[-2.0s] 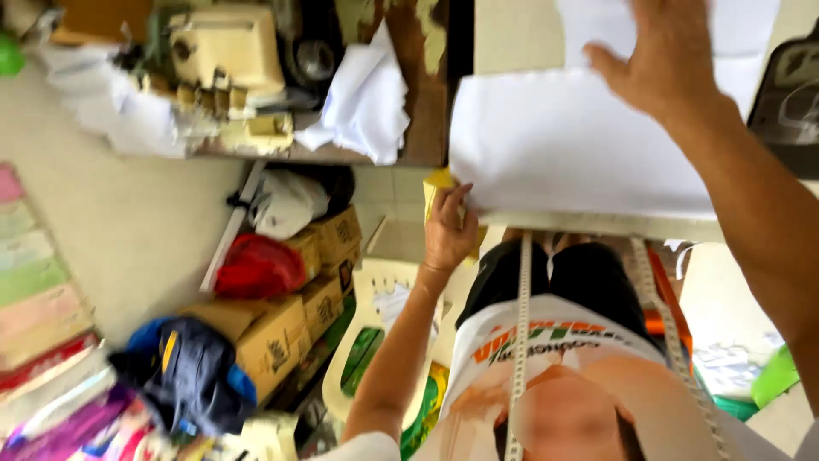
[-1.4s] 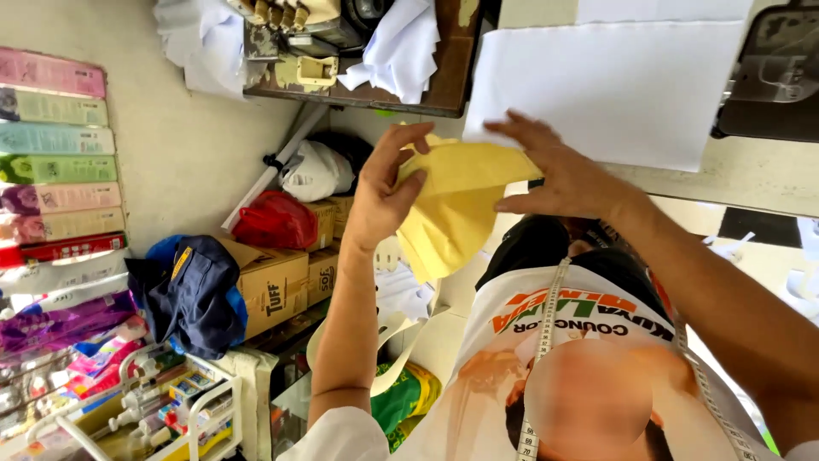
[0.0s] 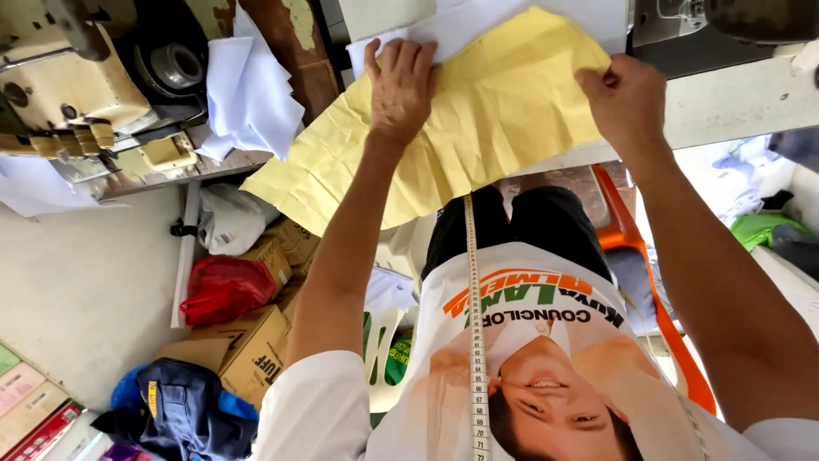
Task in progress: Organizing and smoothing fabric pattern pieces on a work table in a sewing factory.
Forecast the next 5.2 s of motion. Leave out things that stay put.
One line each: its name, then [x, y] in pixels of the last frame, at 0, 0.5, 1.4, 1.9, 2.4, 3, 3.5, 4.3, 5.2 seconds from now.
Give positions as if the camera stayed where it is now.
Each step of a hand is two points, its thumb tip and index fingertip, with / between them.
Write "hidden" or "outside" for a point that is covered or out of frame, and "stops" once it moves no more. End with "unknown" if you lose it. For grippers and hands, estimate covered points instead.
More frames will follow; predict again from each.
yellow paper pattern piece: [435, 134] [450, 113] [426, 90] [396, 85] [368, 102] [374, 95] [376, 95] [391, 92] [416, 117]
large folded white fabric: [467, 23] [467, 23] [467, 23] [467, 23] outside outside outside outside outside
left hand: [437, 59]/[432, 47] [377, 67]/[375, 65] [430, 11]/outside outside outside outside outside outside [386, 36]/[383, 24]
right hand: [581, 72]/[605, 97] [580, 72]/[597, 93] [589, 72]/[612, 90] [580, 93]/[595, 99] [520, 188]/[525, 181] [522, 191]/[529, 188] [523, 196]/[529, 194] [543, 195]/[551, 187] [593, 122]/[603, 115]

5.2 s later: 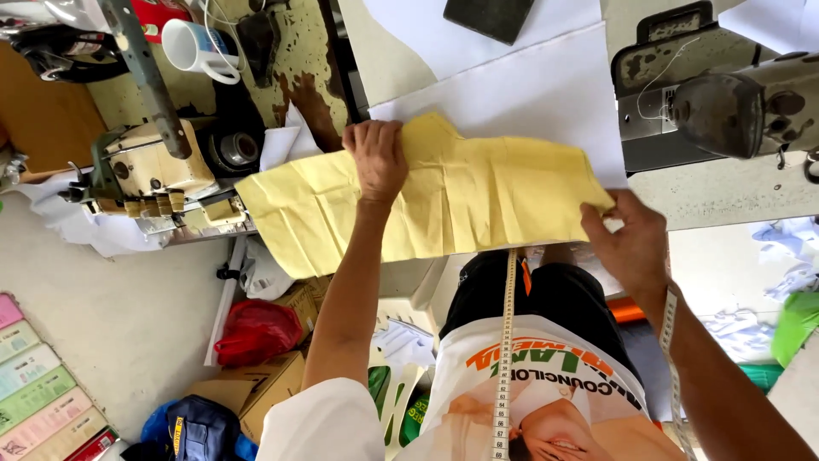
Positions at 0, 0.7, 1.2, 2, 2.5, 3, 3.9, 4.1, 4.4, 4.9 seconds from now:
yellow paper pattern piece: [422, 195] [427, 170] [426, 158] [419, 162] [413, 159] [406, 155] [395, 164] [399, 165] stops
left hand: [400, 130]/[398, 121] [364, 119]/[370, 116] [448, 124]/[441, 95] [408, 187]/[383, 156] [560, 155]/[546, 110] [460, 158]/[446, 122] [369, 225]/[372, 225] [368, 225]/[372, 225] [366, 227]/[370, 227] [362, 230]/[366, 229]
right hand: [580, 205]/[589, 199] [599, 140]/[608, 153] [597, 134]/[616, 152] [589, 145]/[620, 160] [573, 149]/[595, 126] [500, 165]/[524, 107] [498, 168]/[514, 122] [497, 171]/[510, 125] [499, 170]/[507, 130] [503, 176]/[513, 146]

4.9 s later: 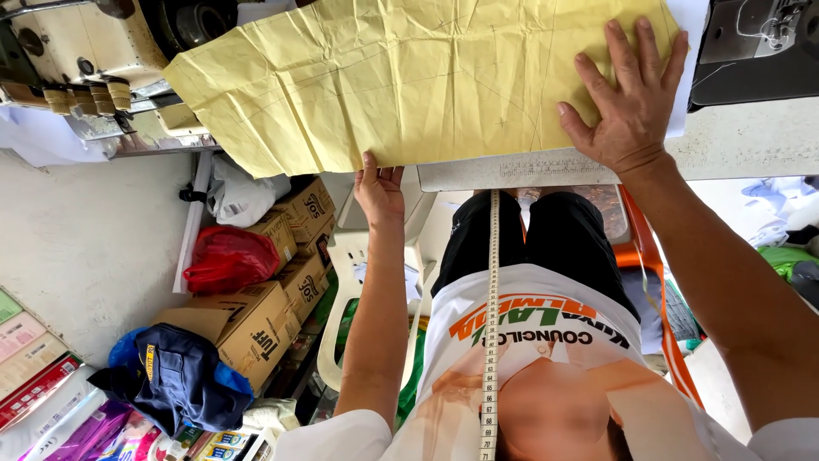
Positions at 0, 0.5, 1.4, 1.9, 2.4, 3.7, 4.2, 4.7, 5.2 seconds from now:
yellow paper pattern piece: [420, 82] [421, 72] [445, 59] [457, 59] [470, 59] [448, 47] [457, 41] [448, 51] [451, 49]
large folded white fabric: [682, 90] [682, 90] [682, 90] [682, 90] [682, 90] [682, 90] [682, 90] outside outside
left hand: [366, 154]/[370, 154] [373, 170]/[359, 165] [578, 24]/outside [618, 68]/outside [617, 92]/outside outside outside outside outside
right hand: [559, 99]/[576, 60] [557, 103]/[575, 60] [564, 50]/[574, 20] [614, 105]/[634, 68] [677, 155]/[676, 147] [589, 38]/outside outside outside outside

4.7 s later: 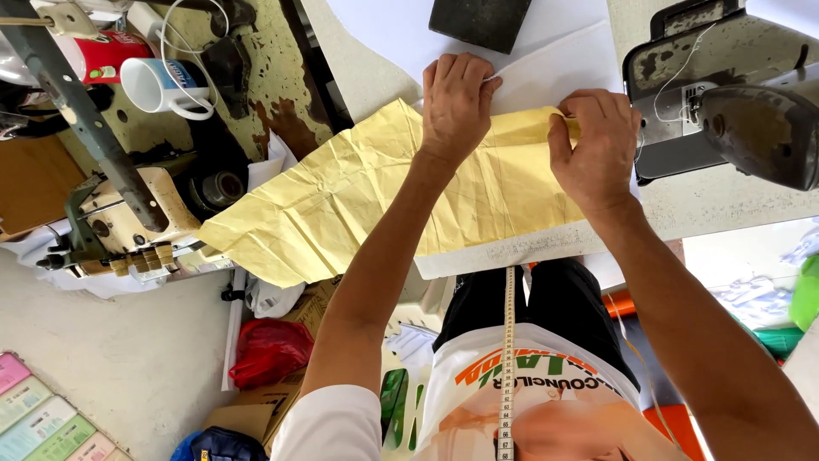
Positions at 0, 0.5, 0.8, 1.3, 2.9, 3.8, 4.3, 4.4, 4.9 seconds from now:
yellow paper pattern piece: [407, 190] [408, 189] [404, 187] [393, 197] [414, 233] [410, 186] [427, 202] [429, 205] [417, 185]
large folded white fabric: [525, 77] [526, 70] [471, 94] stops
left hand: [494, 76]/[486, 82] [500, 81]/[491, 66] [504, 105]/[495, 104] [455, 220]/[434, 181] [489, 247]/[486, 238] [393, 118]/[362, 93] [405, 226]/[414, 237] [407, 229]/[418, 241] [386, 157]/[365, 128]
right hand: [559, 117]/[563, 114] [562, 104]/[567, 104] [535, 132]/[538, 110] [476, 203]/[496, 148] unknown

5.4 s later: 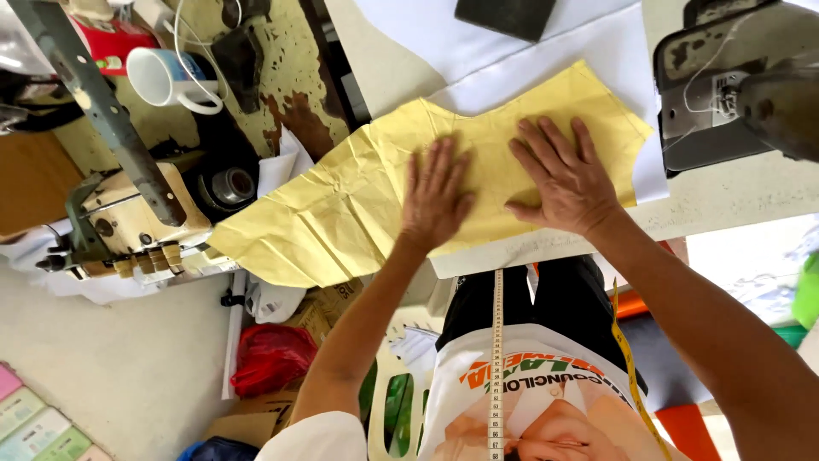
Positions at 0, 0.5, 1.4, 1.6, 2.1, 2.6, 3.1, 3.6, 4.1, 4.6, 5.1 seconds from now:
yellow paper pattern piece: [429, 179] [439, 184] [467, 178] [464, 177] [459, 181] [459, 181] [459, 181] [459, 181] [459, 181] [459, 181] [437, 175]
left hand: [479, 187]/[474, 145] [545, 167]/[544, 121] [609, 177]/[596, 106] [611, 180]/[599, 106] [613, 179]/[602, 108] [607, 179]/[594, 108] [605, 185]/[592, 114] [609, 185]/[598, 112] [614, 180]/[604, 110] [611, 176]/[601, 110] [563, 215]/[547, 152]
right hand: [506, 199]/[510, 138] [528, 191]/[522, 140] [604, 191]/[619, 159] [640, 200]/[656, 170] [650, 219]/[646, 197] [649, 219]/[647, 197] [650, 219]/[647, 197] [649, 220]/[647, 197] [650, 220]/[650, 197] [635, 197]/[632, 173] unknown

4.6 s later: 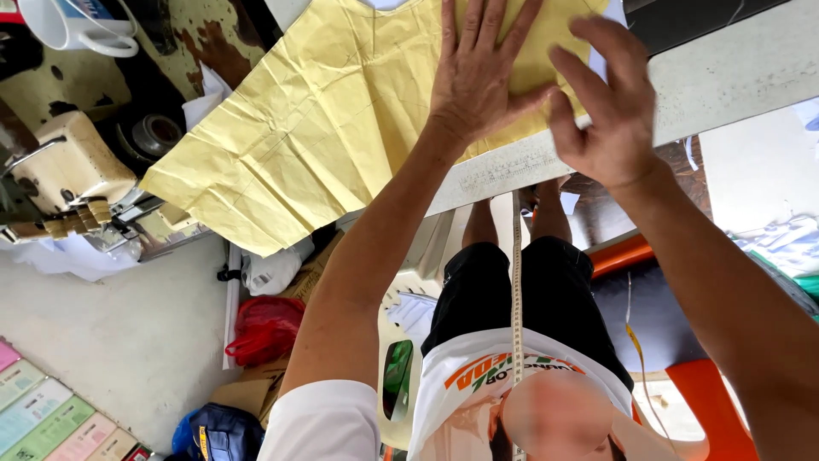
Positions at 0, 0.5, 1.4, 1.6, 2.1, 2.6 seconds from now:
yellow paper pattern piece: [377, 100] [362, 104] [350, 122] [352, 121] [352, 122] [359, 112]
left hand: [560, 81]/outside [507, 136]/[482, 62] [443, 161]/[439, 158] [439, 161]/[438, 162] [441, 165]/[439, 167] [454, 151]/[456, 147]

